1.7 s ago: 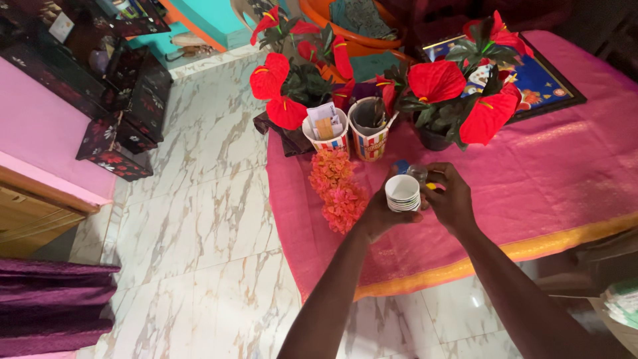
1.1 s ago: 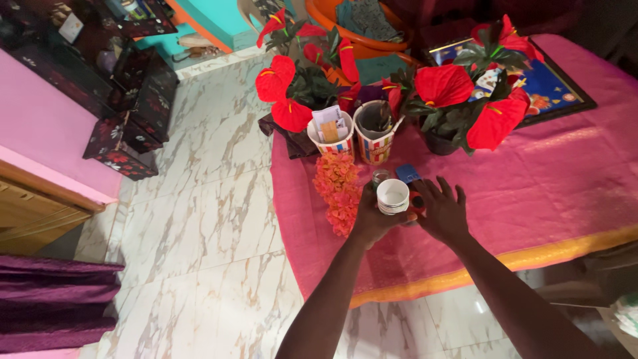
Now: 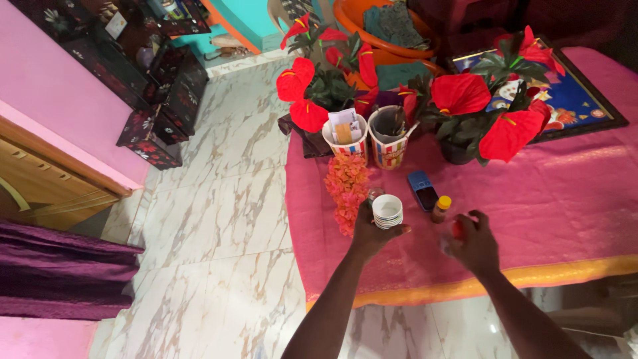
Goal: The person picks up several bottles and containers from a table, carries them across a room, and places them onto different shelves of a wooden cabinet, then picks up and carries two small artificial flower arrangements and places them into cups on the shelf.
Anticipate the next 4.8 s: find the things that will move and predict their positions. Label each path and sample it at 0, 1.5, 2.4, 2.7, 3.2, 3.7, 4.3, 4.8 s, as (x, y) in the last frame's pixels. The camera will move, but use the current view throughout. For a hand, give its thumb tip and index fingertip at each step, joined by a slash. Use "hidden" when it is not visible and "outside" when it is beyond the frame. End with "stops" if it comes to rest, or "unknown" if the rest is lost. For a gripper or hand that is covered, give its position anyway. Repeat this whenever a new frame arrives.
stack of white paper cups: (387, 211) (365, 222) (184, 264) (162, 181) (119, 108) (131, 20) outside outside
small green bottle with clear cap: (374, 196) (351, 204) (163, 257) (142, 175) (101, 103) (117, 16) outside outside
clear jar with red lid: (455, 237) (457, 213) (278, 229) (241, 155) (191, 82) (192, 15) outside outside
small bottle with yellow cap: (441, 208) (438, 205) (226, 240) (194, 153) (151, 72) outside outside outside
left hand: (408, 228)/(384, 201) (384, 240)/(360, 209) (205, 277)/(192, 253) (181, 192)/(173, 180) (138, 114)/(130, 109) (142, 25)/(144, 25) outside outside
right hand: (446, 237)/(457, 218) (444, 198)/(454, 180) (265, 214)/(267, 192) (231, 146)/(232, 129) (180, 77)/(180, 64) (185, 11)/outside outside outside

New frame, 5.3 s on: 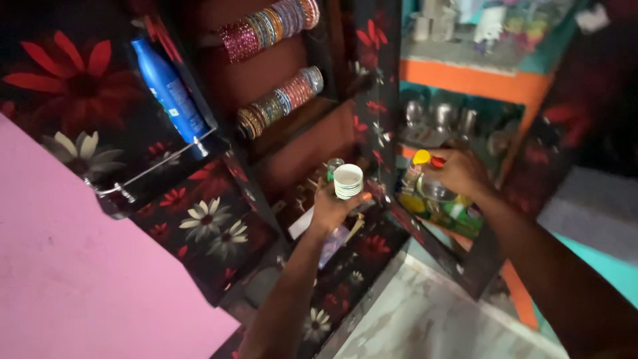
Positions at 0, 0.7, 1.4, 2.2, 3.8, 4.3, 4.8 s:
stack of white paper cups: (348, 182) (323, 102) (331, 98) (332, 88) outside outside hidden
small green bottle with clear cap: (333, 171) (309, 92) (319, 87) (325, 74) outside outside outside
clear jar with red lid: (436, 182) (378, 46) (373, 53) (362, 44) (362, 44) hidden hidden
small bottle with yellow cap: (417, 168) (362, 44) hidden hidden hidden hidden hidden
left hand: (368, 197)/(356, 184) (340, 112)/(326, 99) (349, 108)/(334, 97) (352, 92)/(335, 86) outside outside outside
right hand: (421, 171)/(427, 151) (364, 41)/(368, 32) (364, 53)/(358, 46) (369, 24)/(366, 18) outside outside outside

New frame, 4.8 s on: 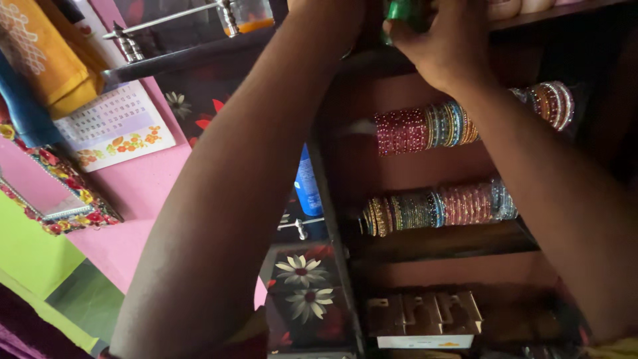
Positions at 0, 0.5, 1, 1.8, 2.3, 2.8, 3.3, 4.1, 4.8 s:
small green bottle with clear cap: (401, 14) (400, 19) (380, 12) (350, 8) (349, 5) (348, 4) (360, 10) (366, 29) hidden
left hand: (352, 31)/(346, 15) (353, 30)/(353, 17) (352, 26)/(343, 8) (350, 43)/(343, 34) (350, 32)/(341, 16) (355, 35)/(354, 28) (353, 53)/(346, 44) (409, 126)/(366, 50) (418, 254)/(409, 208)
right hand: (393, 28)/(414, 7) (394, 33)/(408, 15) (380, 23)/(396, 9) (368, 15)/(366, 13) (357, 20)/(355, 5) (364, 28)/(354, 11) (367, 37)/(369, 28) (421, 110)/(421, 44) (453, 237)/(451, 215)

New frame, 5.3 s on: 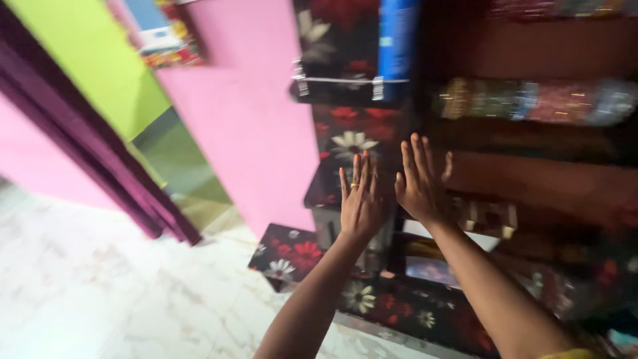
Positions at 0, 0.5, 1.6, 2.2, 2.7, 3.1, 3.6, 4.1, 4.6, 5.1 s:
left hand: (387, 196)/(372, 158) (217, 259)/(185, 232) outside outside outside outside outside outside unknown
right hand: (398, 173)/(405, 142) (221, 243)/(204, 218) outside outside outside outside outside outside unknown

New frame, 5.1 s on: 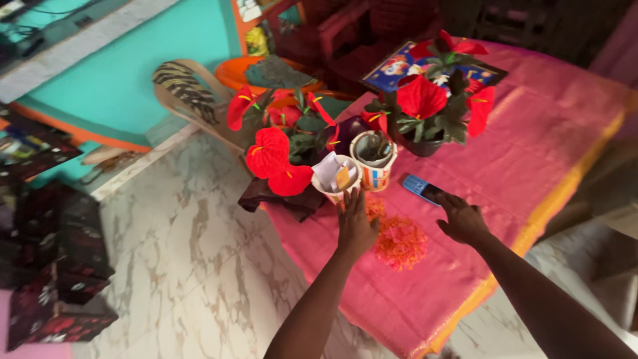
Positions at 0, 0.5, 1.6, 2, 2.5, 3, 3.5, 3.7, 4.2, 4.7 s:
blue keypad mobile phone: (423, 189) (423, 189) (424, 212) (333, 234) (294, 240) (273, 239) (280, 246) (290, 253) (333, 284) outside
striped popcorn tub with papers: (337, 178) (337, 178) (337, 178) (337, 178) (328, 204) (310, 210) (320, 212) (330, 214) (360, 222) (295, 312)
striped popcorn tub with scissors: (374, 160) (374, 160) (374, 160) (374, 160) (376, 177) (368, 186) (380, 188) (394, 182) (418, 172) (367, 183)
left hand: (378, 219)/(360, 188) (374, 225)/(359, 200) (429, 223)/(392, 189) (323, 219)/(323, 218) (313, 210)/(304, 220) (295, 218)/(288, 223) (303, 218)/(294, 217) (311, 220)/(306, 221) (330, 227)/(330, 231) (260, 325)/(261, 329)
right hand: (439, 224)/(440, 197) (432, 234)/(441, 214) (406, 208)/(396, 197) (408, 180)/(409, 153) (369, 204)/(375, 185) (351, 207)/(359, 195) (367, 215)/(377, 202) (387, 215)/(396, 200) (438, 212)/(445, 195) (414, 234)/(412, 212)

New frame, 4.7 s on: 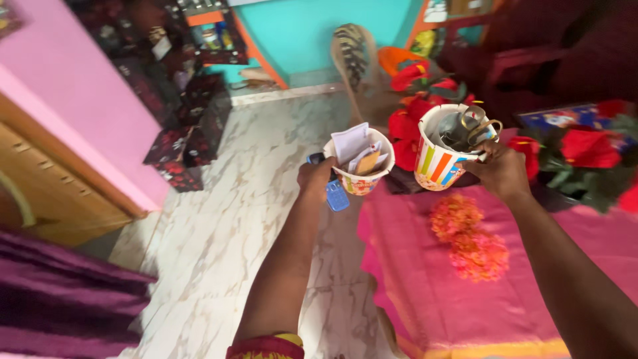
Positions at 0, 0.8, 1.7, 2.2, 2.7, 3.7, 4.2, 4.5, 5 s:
blue keypad mobile phone: (331, 185) (178, 203) (150, 112) (137, 72) (128, 39) (98, 6) (99, 5) (106, 6) (118, 17)
striped popcorn tub with papers: (360, 162) (182, 172) (154, 78) (144, 45) (135, 16) outside outside outside outside
striped popcorn tub with scissors: (450, 147) (236, 139) (186, 43) (170, 12) outside outside outside outside outside
left hand: (335, 160)/(332, 168) (175, 177)/(176, 184) (143, 93)/(146, 102) (133, 57)/(134, 64) (122, 24)/(121, 33) outside outside outside/(92, 0) (115, 7)/(95, 10)
right hand: (464, 166)/(472, 152) (292, 152)/(296, 137) (217, 70)/(218, 61) (197, 41)/(198, 34) (181, 3)/outside outside outside outside outside

